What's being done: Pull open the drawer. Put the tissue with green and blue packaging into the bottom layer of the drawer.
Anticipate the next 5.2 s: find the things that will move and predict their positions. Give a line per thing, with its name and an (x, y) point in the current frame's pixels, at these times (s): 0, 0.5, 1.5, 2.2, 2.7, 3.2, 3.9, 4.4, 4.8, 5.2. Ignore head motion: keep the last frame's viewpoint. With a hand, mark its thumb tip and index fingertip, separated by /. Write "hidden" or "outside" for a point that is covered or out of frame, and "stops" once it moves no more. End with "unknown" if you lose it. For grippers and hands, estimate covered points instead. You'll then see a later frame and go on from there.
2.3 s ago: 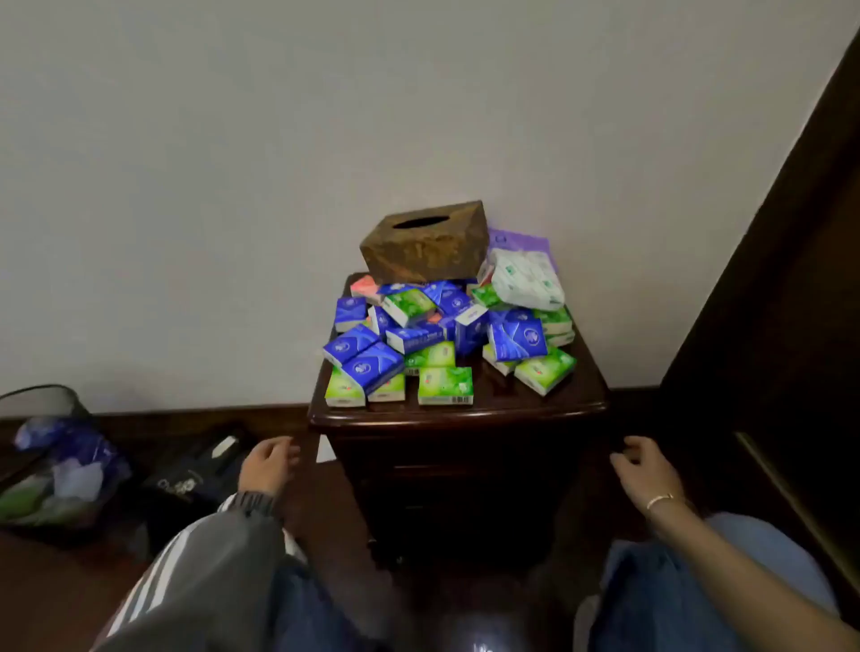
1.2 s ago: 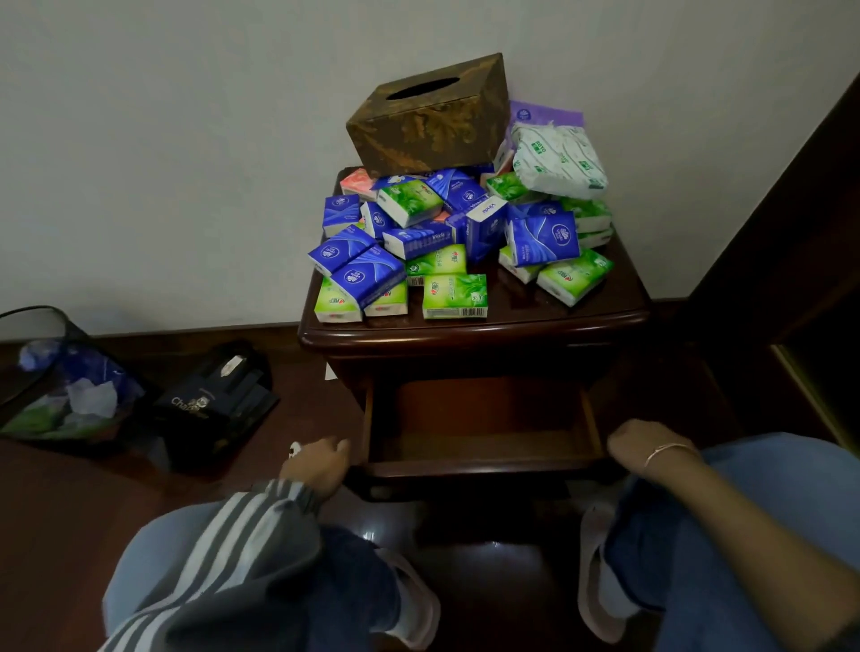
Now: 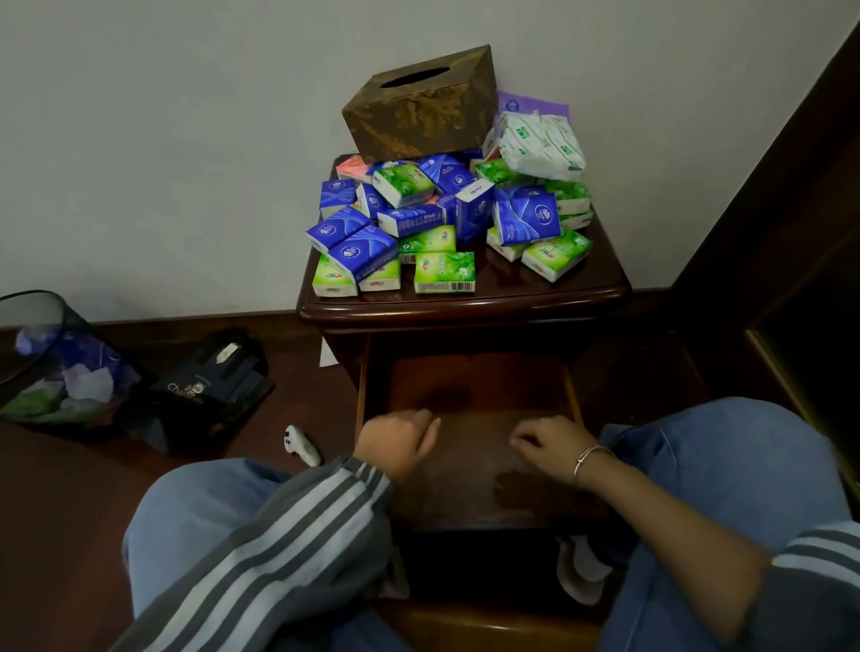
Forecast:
pair of blue tissue packs: (352, 242) (359, 240) (240, 268) (227, 317) (242, 313) (241, 329) (279, 345) (276, 357) (358, 408) (412, 406)
pair of green tissue packs: (356, 277) (356, 277) (356, 277) (315, 259) (324, 266) (310, 278) (407, 489) (385, 483) stops
green tissue pack: (445, 272) (445, 272) (436, 272) (379, 253) (379, 264) stops
left hand: (438, 415)/(424, 431) (390, 257)/(333, 204) (279, 260)/(192, 258) (256, 302)/(184, 314) (267, 300)/(202, 311) (266, 318)/(205, 326) (307, 341)/(254, 333) (303, 353)/(244, 349) (386, 422)/(340, 398) (381, 389)/(398, 384)
right hand: (512, 439)/(511, 444) (447, 304)/(449, 259) (449, 290)/(448, 267) (296, 274)/(319, 235) (313, 279)/(326, 233) (303, 299)/(308, 248) (396, 498)/(426, 465) (391, 484)/(388, 489) (371, 396)/(371, 409) (425, 397)/(419, 386)

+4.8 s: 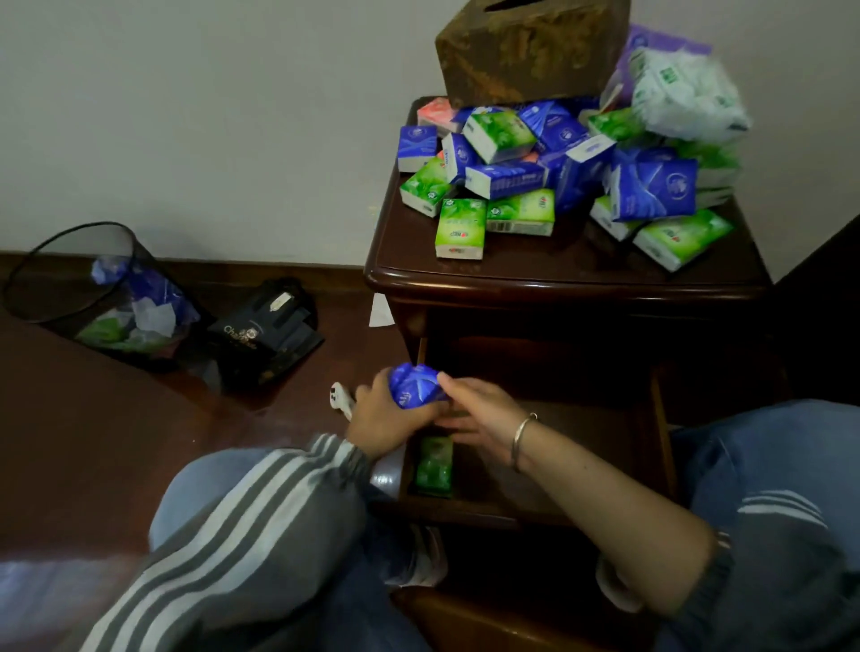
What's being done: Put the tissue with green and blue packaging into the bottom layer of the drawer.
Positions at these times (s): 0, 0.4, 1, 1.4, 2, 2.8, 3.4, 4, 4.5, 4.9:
pair of blue tissue packs: (417, 386) (477, 392) (485, 402) (475, 407) (446, 415) (440, 419) stops
green tissue pack: (461, 229) (461, 229) (461, 229) (461, 229) (461, 229) (461, 229) (461, 229) (443, 224) (520, 196) (490, 191)
blue tissue pack: (505, 179) (505, 179) (505, 179) (505, 179) (505, 179) (505, 179) (505, 179) (505, 179) (514, 164) (493, 163)
left hand: (448, 407)/(397, 371) (447, 371)/(464, 366) (457, 397)/(456, 377) (407, 419)/(415, 436) (412, 419)/(417, 430) (412, 418)/(414, 439) (423, 248)/(404, 245) (457, 229)/(419, 237) (523, 226)/(502, 175) (510, 215)/(472, 177)
right hand: (435, 376)/(433, 389) (496, 387)/(489, 372) (482, 389)/(485, 382) (472, 398)/(478, 389) (455, 379)/(463, 389) (465, 404)/(450, 421) (597, 320)/(596, 279) (613, 314)/(610, 274) (612, 322)/(610, 274) (608, 323)/(608, 274)

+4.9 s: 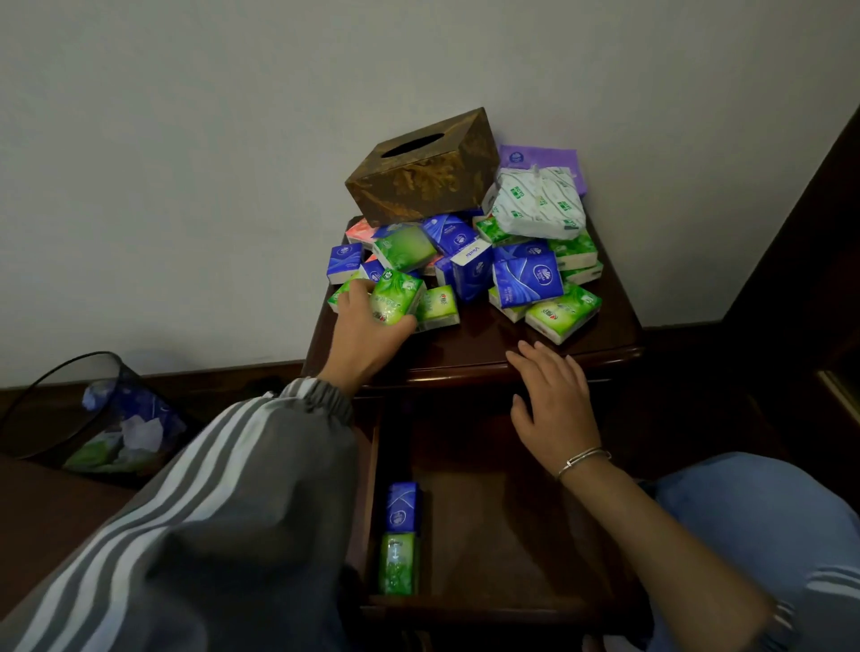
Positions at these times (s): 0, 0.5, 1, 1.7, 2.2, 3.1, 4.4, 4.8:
green tissue pack: (395, 297) (360, 305) (331, 360) (331, 363) (330, 366) (304, 451) (316, 453) (326, 452)
blue tissue pack: (398, 273) (376, 276) (356, 337) (356, 338) (355, 341) (334, 442) (345, 446) (354, 446)
blue tissue pack: (470, 276) (470, 276) (464, 278) (416, 319) (407, 336) (470, 538) (445, 499) (438, 512)
green tissue pack: (437, 308) (437, 308) (437, 308) (421, 307) (409, 306) (466, 565) (435, 566) (435, 566)
left hand: (414, 315)/(380, 288) (388, 323)/(347, 297) (364, 370)/(324, 344) (366, 375)/(328, 347) (365, 376)/(330, 349) (342, 455)/(331, 463) (352, 461)/(332, 467) (360, 461)/(339, 465)
right hand: (516, 397)/(508, 353) (496, 372)/(492, 345) (477, 271)/(464, 242) (407, 299)/(430, 304) (402, 323)/(427, 315) (473, 521)/(488, 533) (447, 511)/(449, 529) (447, 518)/(443, 485)

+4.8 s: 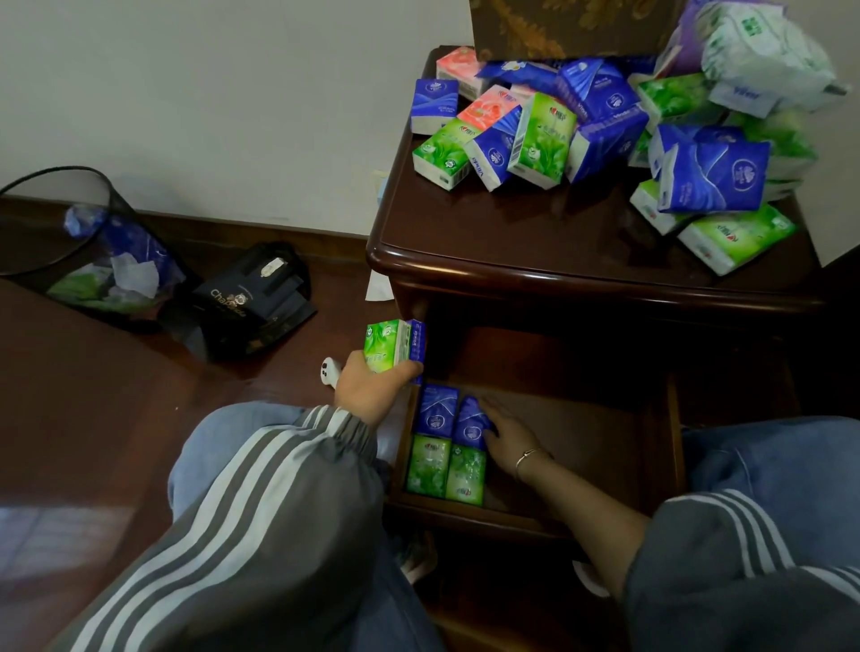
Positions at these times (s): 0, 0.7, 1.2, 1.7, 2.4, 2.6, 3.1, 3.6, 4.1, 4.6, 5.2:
green tissue pack: (386, 345) (452, 393) (418, 401) (451, 411) (473, 475) stops
blue tissue pack: (417, 344) (489, 412) (480, 412) (474, 420) stops
green tissue pack: (446, 153) (446, 153) (446, 153) (446, 153) (446, 153) (446, 153) (446, 153) (446, 153) (457, 138) (450, 150) (442, 164)
blue tissue pack: (494, 148) (494, 148) (494, 148) (494, 148) (494, 148) (494, 148) (494, 148) (494, 148) (494, 148) (496, 123) (481, 170)
left hand: (417, 361)/(386, 360) (484, 412)/(478, 404) (415, 390)/(405, 405) (455, 409)/(438, 410) (424, 415)/(409, 418) (425, 416)/(409, 418) (425, 415)/(411, 420) (367, 298)/(362, 279) (488, 124)/(448, 109) (493, 115)/(450, 115) (484, 162)/(448, 158)
right hand: (485, 431)/(482, 398) (478, 391)/(471, 374) (486, 406)/(484, 389) (462, 383)/(460, 384) (465, 471)/(479, 463) (456, 479)/(487, 454) (466, 468)/(461, 468) (558, 310)/(553, 295) (546, 257)/(545, 216) (547, 259)/(551, 224) (548, 257)/(553, 222)

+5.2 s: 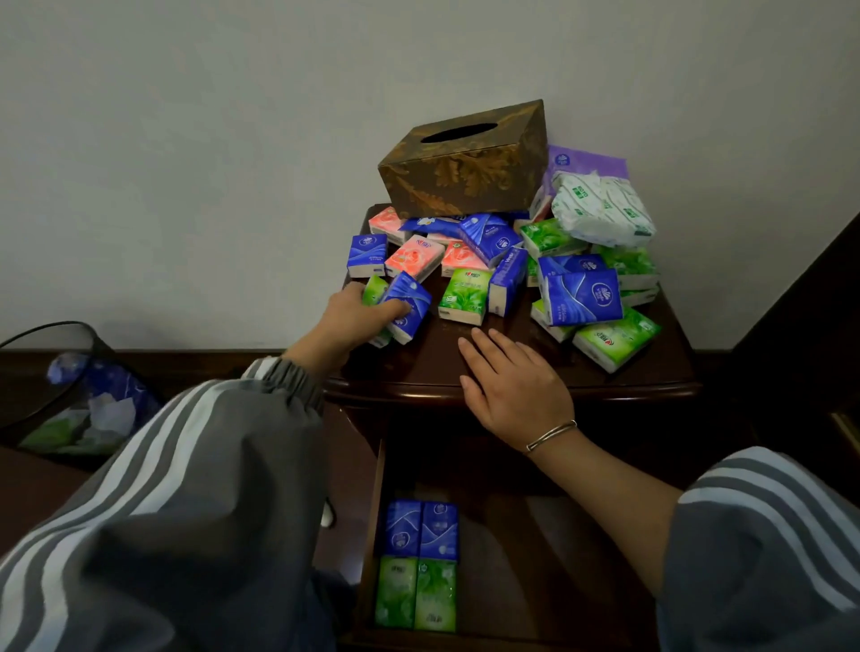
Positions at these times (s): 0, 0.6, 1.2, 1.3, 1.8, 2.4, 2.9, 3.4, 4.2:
green tissue pack: (376, 301) (314, 413) (315, 410) (315, 408) (315, 410) (314, 415) (344, 471) (364, 481) (364, 478)
blue tissue pack: (406, 305) (335, 394) (336, 391) (336, 390) (336, 392) (338, 401) (370, 460) (392, 477) (392, 473)
green tissue pack: (465, 296) (465, 296) (443, 301) (441, 300) (420, 331) (430, 338) (480, 536) (479, 576) (469, 615)
blue tissue pack: (508, 281) (505, 268) (488, 278) (485, 280) (464, 314) (478, 312) hidden hidden (513, 588)
left hand: (406, 300)/(380, 297) (327, 401)/(314, 399) (327, 398)/(311, 395) (328, 397)/(312, 394) (328, 398)/(312, 394) (330, 407)/(315, 402) (363, 464)/(352, 466) (393, 477)/(367, 479) (393, 471)/(369, 476)
right hand: (467, 373)/(470, 341) (450, 306)/(477, 267) (437, 310)/(472, 266) (417, 328)/(456, 285) (405, 335)/(459, 292) (420, 361)/(463, 307) (470, 531)/(494, 479) (460, 595)/(504, 535) (509, 599)/(543, 550)

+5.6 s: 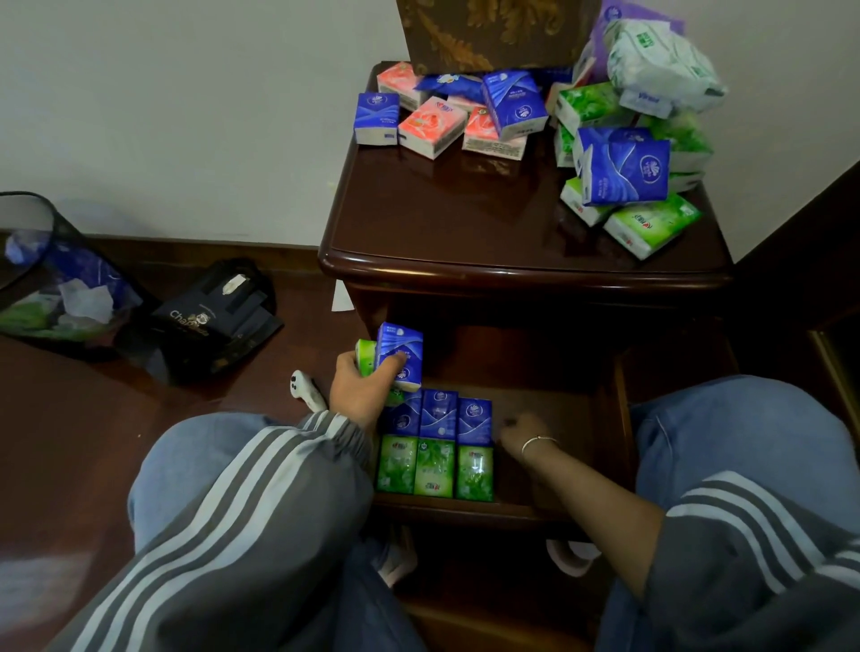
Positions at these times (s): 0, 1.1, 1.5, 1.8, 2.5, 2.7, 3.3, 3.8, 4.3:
green tissue pack: (368, 360) (436, 419) (467, 436) (483, 462) (487, 468) (481, 470) stops
blue tissue pack: (399, 356) (468, 391) (512, 388) (521, 389) (509, 393) (506, 394) (477, 415) (479, 418) (508, 432)
left hand: (402, 352)/(376, 357) (455, 378)/(448, 397) (469, 424)/(459, 415) (482, 453)/(480, 424) (479, 485)/(485, 434) (475, 472)/(476, 439) (410, 394)/(391, 353) (391, 390)/(379, 389) (488, 302)/(501, 297)
right hand: (498, 430)/(493, 433) (471, 384)/(468, 367) (517, 381)/(520, 367) (527, 382)/(531, 367) (515, 384)/(518, 368) (513, 385)/(515, 369) (487, 398)/(502, 398) (490, 398)/(490, 400) (651, 285)/(642, 264)

